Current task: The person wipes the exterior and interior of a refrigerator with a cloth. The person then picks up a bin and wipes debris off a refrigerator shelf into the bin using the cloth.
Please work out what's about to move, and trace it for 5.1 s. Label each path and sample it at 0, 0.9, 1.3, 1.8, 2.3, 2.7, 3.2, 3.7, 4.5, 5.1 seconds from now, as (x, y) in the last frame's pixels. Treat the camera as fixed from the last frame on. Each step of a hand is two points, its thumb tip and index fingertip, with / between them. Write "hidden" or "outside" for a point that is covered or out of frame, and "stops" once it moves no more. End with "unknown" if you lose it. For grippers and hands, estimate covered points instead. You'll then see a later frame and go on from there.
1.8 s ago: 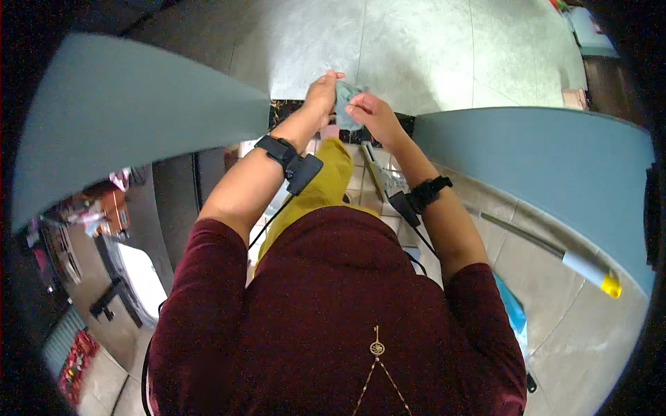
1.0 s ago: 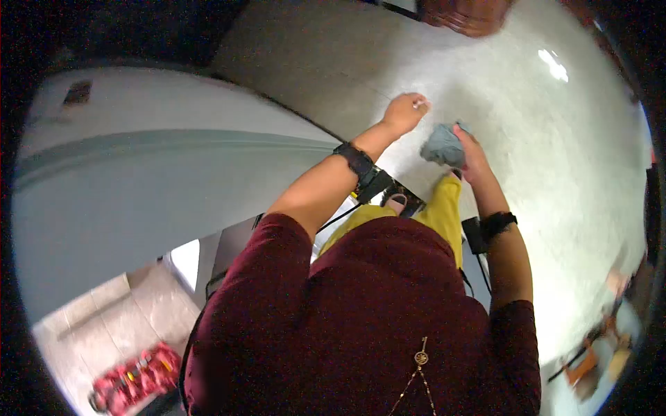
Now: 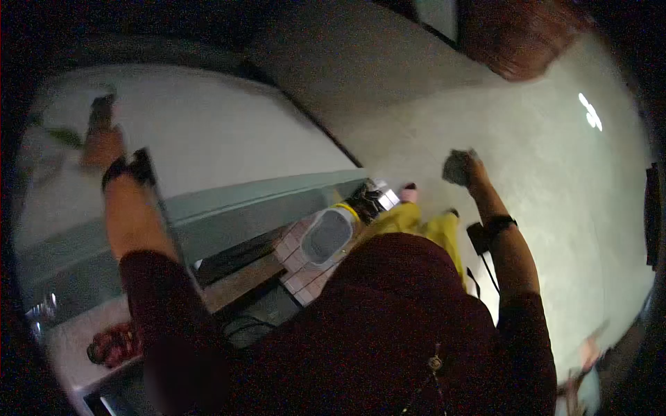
gray-green cleaning cloth: (457, 167) (487, 202) (504, 187) (510, 207) (534, 261) (530, 298) (535, 323) (536, 372) (520, 402) outside
left hand: (120, 125)/(107, 129) (457, 180)/(460, 171) (506, 179)/(504, 179) (518, 195)/(511, 193) (548, 261)/(540, 259) (535, 303)/(534, 299) (546, 319)/(541, 314) (538, 378)/(534, 375) (526, 407)/(520, 403) outside
right hand: (465, 152)/(456, 154) (496, 196)/(491, 196) (513, 192)/(515, 189) (514, 235)/(513, 229) (521, 283)/(519, 276) (527, 309)/(528, 306) (537, 339)/(539, 330) (527, 386)/(532, 380) (510, 415)/(512, 411) outside

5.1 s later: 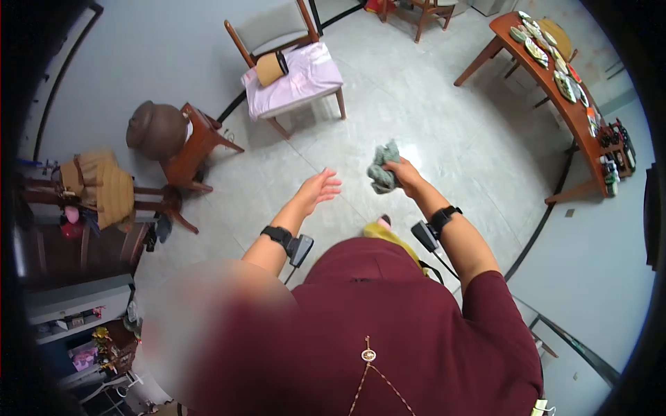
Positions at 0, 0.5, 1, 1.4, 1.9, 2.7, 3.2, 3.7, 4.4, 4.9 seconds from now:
gray-green cleaning cloth: (383, 168) (420, 100) (437, 67) (450, 52) (441, 6) outside outside outside outside outside
left hand: (330, 168)/(339, 172) (304, 131)/(306, 137) (329, 56)/(329, 62) (353, 32)/(353, 38) (370, 10)/(369, 16) outside outside outside outside outside
right hand: (384, 165)/(381, 160) (418, 94)/(419, 94) (435, 61)/(438, 64) (449, 46)/(451, 49) (440, 2)/(441, 6) outside outside outside outside outside

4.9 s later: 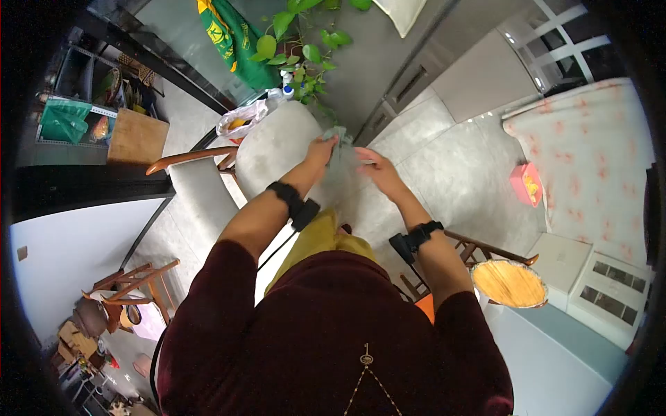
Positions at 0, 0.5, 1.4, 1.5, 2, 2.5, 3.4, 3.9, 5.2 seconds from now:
gray-green cleaning cloth: (339, 149) (354, 71) (371, 104) (372, 90) (363, 46) (375, 42) outside hidden outside
left hand: (341, 137)/(341, 138) (354, 65)/(347, 68) (371, 95)/(368, 100) (377, 86)/(367, 85) (372, 51)/(362, 39) (384, 47)/(370, 29) (461, 2)/outside unknown
right hand: (362, 168)/(357, 154) (380, 178)/(377, 175) (375, 193)/(371, 188) (374, 189)/(371, 185) (380, 189)/(377, 182) (397, 187)/(393, 182) (411, 162)/(407, 157) (508, 25)/(545, 23) (490, 17)/(541, 25)

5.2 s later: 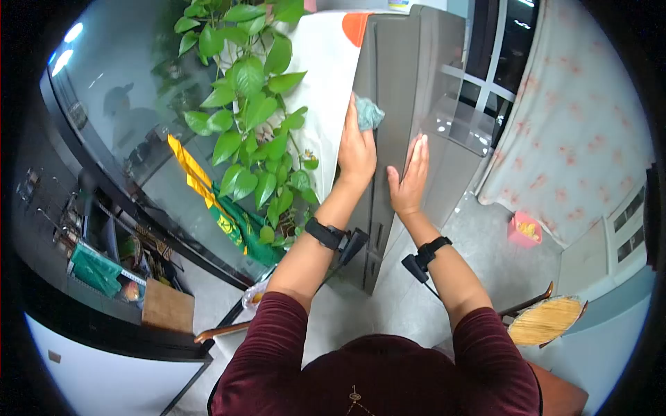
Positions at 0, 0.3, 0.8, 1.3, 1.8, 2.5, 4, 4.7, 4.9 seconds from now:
gray-green cleaning cloth: (366, 112) (380, 59) (398, 77) (390, 135) (380, 159) (384, 146) (562, 86) (584, 104) (559, 82)
gray upper refrigerator door with clear shelves: (411, 125) (411, 125) (411, 125) (411, 125) (411, 125) (412, 127) (516, 156) (523, 144) (522, 142)
left hand: (364, 120)/(349, 95) (377, 67)/(365, 40) (400, 103)/(406, 65) (397, 160)/(401, 128) (383, 178)/(389, 153) (393, 161)/(390, 136) (566, 88)/(563, 81) (589, 111)/(583, 102) (562, 87)/(558, 79)
right hand: (389, 166)/(422, 141) (389, 167)/(420, 142) (390, 168)/(419, 144) (391, 171)/(414, 144) (415, 119)/(442, 90) (399, 40)/(413, 17) (553, 155)/(580, 148) (566, 151)/(584, 146) (567, 151)/(584, 146)

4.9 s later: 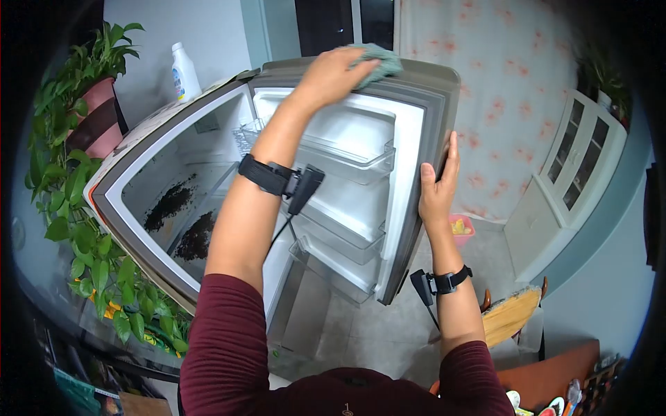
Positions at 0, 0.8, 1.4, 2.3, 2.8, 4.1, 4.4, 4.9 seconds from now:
gray-green cleaning cloth: (375, 63) (285, 63) (286, 68) (252, 180) (309, 237) (349, 314) (336, 307) (320, 308)
gray upper refrigerator door with clear shelves: (354, 179) (347, 171) (348, 175) (349, 196) (347, 218) stops
left hand: (378, 68)/(375, 60) (283, 65)/(274, 64) (285, 70)/(276, 61) (253, 182)/(250, 178) (309, 240)/(311, 232) (268, 317)/(272, 316) (249, 323)/(250, 323) (236, 323)/(219, 322)
right hand: (422, 163)/(456, 136) (427, 164)/(453, 139) (428, 164)/(451, 141) (423, 166)/(448, 144) (353, 258)/(364, 234) (355, 310)/(347, 314) (343, 315)/(340, 317) (329, 309)/(321, 308)

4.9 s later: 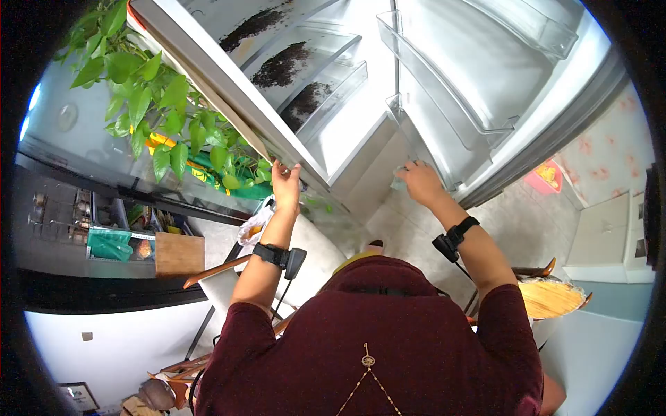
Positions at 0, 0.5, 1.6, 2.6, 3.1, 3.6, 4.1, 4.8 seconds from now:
gray-green cleaning cloth: (402, 178) (426, 169) (426, 176) (423, 178) (397, 162) (593, 203) (531, 201) (476, 197)
gray upper refrigerator door with clear shelves: (489, 83) (489, 83) (489, 83) (489, 83) (489, 83) (489, 83) (482, 65) (444, 73)
left hand: (299, 166)/(278, 161) (305, 175)/(292, 170) (331, 165)/(328, 158) (327, 175)/(326, 169) (326, 177)/(325, 172) (327, 179)/(325, 173) (328, 188)/(326, 180) (348, 250)/(351, 240)
right hand: (412, 183)/(403, 178) (419, 184)/(417, 182) (423, 185)/(423, 182) (420, 186)/(413, 183) (408, 175)/(391, 164) (573, 216)/(600, 215) (545, 208)/(558, 184) (485, 191)/(491, 165)

